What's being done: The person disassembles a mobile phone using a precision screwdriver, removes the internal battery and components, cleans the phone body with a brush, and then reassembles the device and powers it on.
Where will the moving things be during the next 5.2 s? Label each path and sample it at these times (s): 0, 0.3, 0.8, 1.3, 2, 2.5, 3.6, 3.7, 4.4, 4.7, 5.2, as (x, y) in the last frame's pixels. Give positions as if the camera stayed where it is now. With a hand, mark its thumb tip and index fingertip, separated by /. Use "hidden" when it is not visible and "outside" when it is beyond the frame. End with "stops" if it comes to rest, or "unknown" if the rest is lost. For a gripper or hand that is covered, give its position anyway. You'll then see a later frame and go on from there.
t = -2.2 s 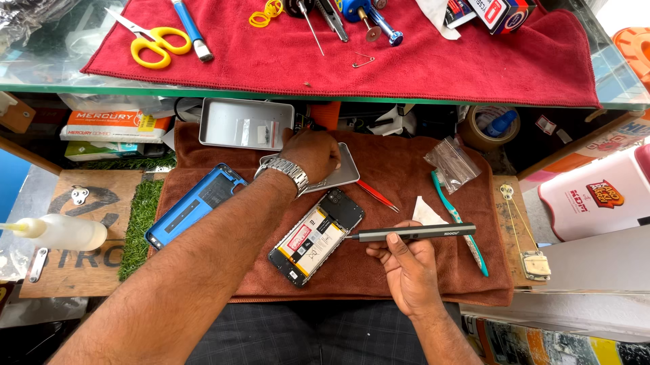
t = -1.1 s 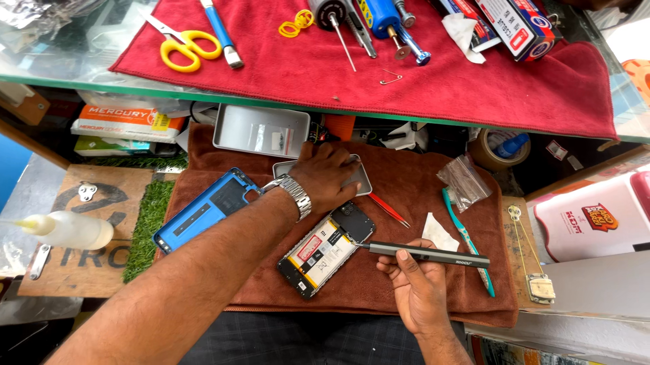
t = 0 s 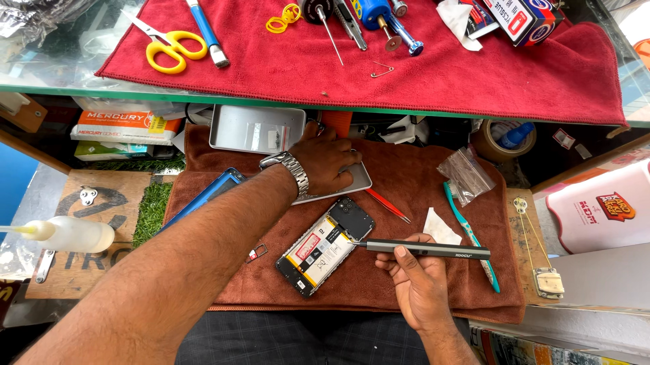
grey precision screwdriver: (427, 248) (428, 249) (429, 232) (421, 223) (421, 223) (421, 223) (421, 223) (421, 223) (439, 206) (447, 204) (463, 222)
red tweezers: (387, 204) (387, 204) (387, 204) (387, 204) (386, 156) (374, 154) (391, 243) (391, 244) (375, 231) stops
crumpled white tissue: (440, 227) (440, 227) (440, 227) (440, 227) (440, 227) (440, 227) (440, 227) (440, 227) (427, 230) (406, 219) (419, 211)
left hand: (346, 179)/(356, 159) (343, 180)/(357, 161) (352, 185)/(346, 149) (340, 198)/(317, 150) (340, 195)/(322, 152) (340, 197)/(321, 148) (344, 254)/(341, 247) (334, 262)/(332, 257) (283, 264)/(269, 265) (286, 266)/(284, 260) (302, 280)/(292, 278)
right hand: (401, 248)/(404, 243) (402, 248)/(404, 243) (426, 248)/(437, 227) (404, 227)/(401, 199) (366, 152)/(370, 146) (359, 152)/(361, 147) (379, 238)/(376, 240) (376, 244)/(374, 246) (432, 228)/(437, 214) (428, 213)/(433, 203) (462, 212)/(449, 217)

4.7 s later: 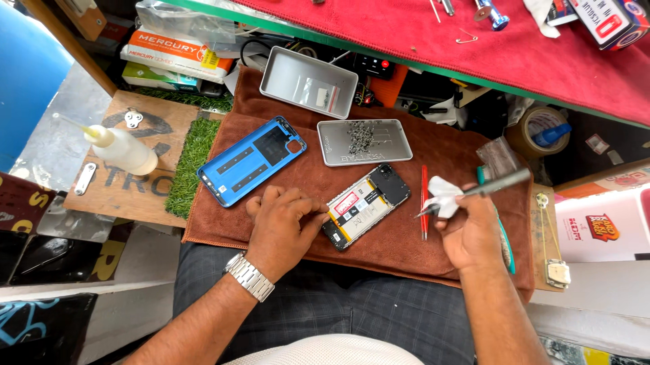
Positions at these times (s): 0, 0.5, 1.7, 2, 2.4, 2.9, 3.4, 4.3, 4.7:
grey precision screwdriver: (481, 190) (499, 207) (400, 202) (392, 197) (385, 214) (365, 223) (368, 216) stops
crumpled white tissue: (443, 196) (461, 189) stops
left hand: (325, 218)/(323, 212) (336, 234)/(327, 231) (335, 235)/(327, 230) (333, 236)/(325, 229) (325, 257)/(326, 240) (324, 254)/(323, 239) (327, 247)/(326, 226) (317, 236)/(326, 220) (317, 236)/(323, 218)
right hand: (461, 195)/(466, 187) (501, 197)/(486, 200) (357, 225)/(369, 205) (353, 220)/(360, 201) (350, 236)/(356, 218) (338, 246)/(337, 229) (339, 241)/(342, 218) (344, 242)/(347, 223) (347, 243)/(346, 223)

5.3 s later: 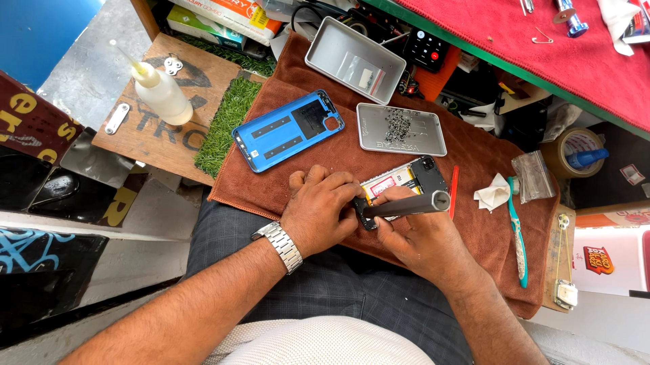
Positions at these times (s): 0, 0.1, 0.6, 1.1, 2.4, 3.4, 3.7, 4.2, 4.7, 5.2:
grey precision screwdriver: (407, 206) (409, 204) (408, 210) (429, 208) (470, 209) (473, 215) (468, 215) (458, 216) (431, 218) (424, 222)
left hand: (349, 214)/(359, 199) (349, 212)/(359, 197) (351, 213)/(360, 198) (348, 213)/(357, 196) (388, 114)/(388, 104) (376, 220)/(371, 215) (374, 221)/(369, 217) (374, 232)/(376, 218) (366, 236)/(373, 215) (368, 155)/(367, 151)
right hand: (377, 224)/(381, 204) (377, 224)/(384, 203) (376, 225)/(378, 211) (392, 225)/(394, 207) (458, 238)/(476, 220) (434, 221)/(442, 205) (427, 223)/(434, 208) (412, 227)/(419, 209) (395, 230)/(398, 212) (391, 227)/(406, 213)

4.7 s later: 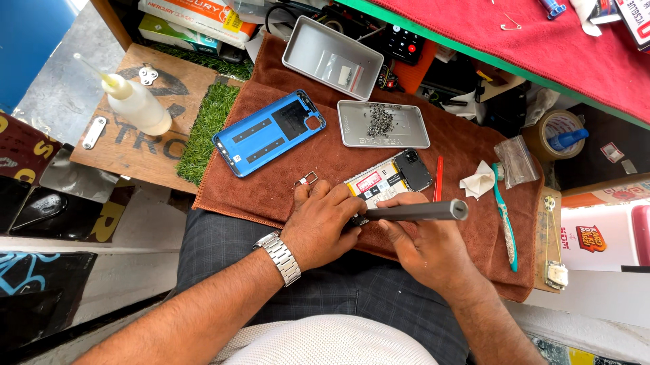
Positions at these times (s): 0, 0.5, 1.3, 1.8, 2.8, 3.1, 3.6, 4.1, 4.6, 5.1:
grey precision screwdriver: (416, 212) (410, 216) (397, 212) (396, 213) (503, 223) (486, 228) (481, 229) (527, 228) stops
left hand: (355, 234)/(361, 212) (352, 154)/(350, 149) (357, 117)/(368, 105) (370, 119)/(368, 119) (386, 171)/(386, 166) (394, 225)/(391, 221) (385, 217)/(383, 213) (373, 131)/(378, 124) (399, 122)/(402, 111) (417, 120)/(412, 121)
right hand: (382, 226)/(384, 208) (378, 224)/(391, 209) (376, 223)/(388, 204) (375, 224)/(386, 206) (467, 220)/(476, 212) (453, 228)/(461, 217) (445, 228)/(454, 217) (497, 216)/(502, 212) stops

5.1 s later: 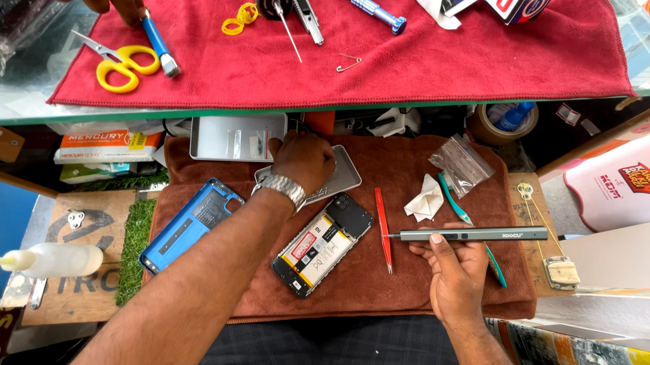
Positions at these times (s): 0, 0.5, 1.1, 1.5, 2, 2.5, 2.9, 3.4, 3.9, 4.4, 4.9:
grey precision screwdriver: (472, 234) (464, 238) (410, 258) (386, 195) (367, 159) (356, 158) (356, 150) (349, 155) (354, 151) (354, 157) (352, 169)
left hand: (330, 164)/(328, 165) (329, 235)/(324, 234) (318, 291)/(313, 286) (298, 249)/(297, 248) (327, 220)/(322, 201) (327, 220)/(322, 203) (326, 273)/(303, 238) (328, 278)/(306, 236) stops
right hand: (437, 235)/(440, 228) (428, 245)/(436, 231) (371, 273)/(376, 257) (336, 231)/(346, 209) (333, 194)/(337, 174) (329, 198)/(328, 178) (325, 193)/(332, 171) (322, 196)/(328, 179) (323, 194)/(334, 175) (327, 198)/(339, 179) (325, 207)/(328, 183)

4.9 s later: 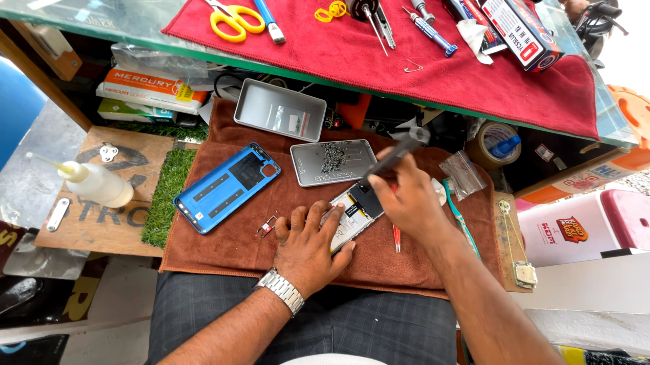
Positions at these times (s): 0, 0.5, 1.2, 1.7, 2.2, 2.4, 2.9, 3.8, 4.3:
grey precision screwdriver: (396, 155) (387, 233) (416, 217) stops
black smartphone body: (348, 217) (348, 217) (348, 217) (348, 217) (360, 219) (369, 215) (335, 218) (368, 218) (344, 221)
blue phone back cover: (227, 188) (227, 188) (292, 174) (412, 229) (473, 222) (485, 224) (483, 220) (355, 209) (339, 171)
left hand: (350, 248)/(339, 207) (309, 235)/(300, 199) (293, 206)/(258, 152) (388, 220)/(373, 206) (359, 246)/(341, 193) (361, 245)/(348, 207) (308, 204)/(352, 189) (361, 211)/(367, 169) (335, 194)/(343, 179)
right hand: (374, 179)/(381, 159) (392, 258)/(407, 236) (377, 254)/(388, 233) (370, 261)/(377, 213) (460, 244)/(412, 209) (483, 243)/(428, 211) (507, 249)/(434, 216) (381, 273)/(385, 209) (346, 249)/(345, 235)

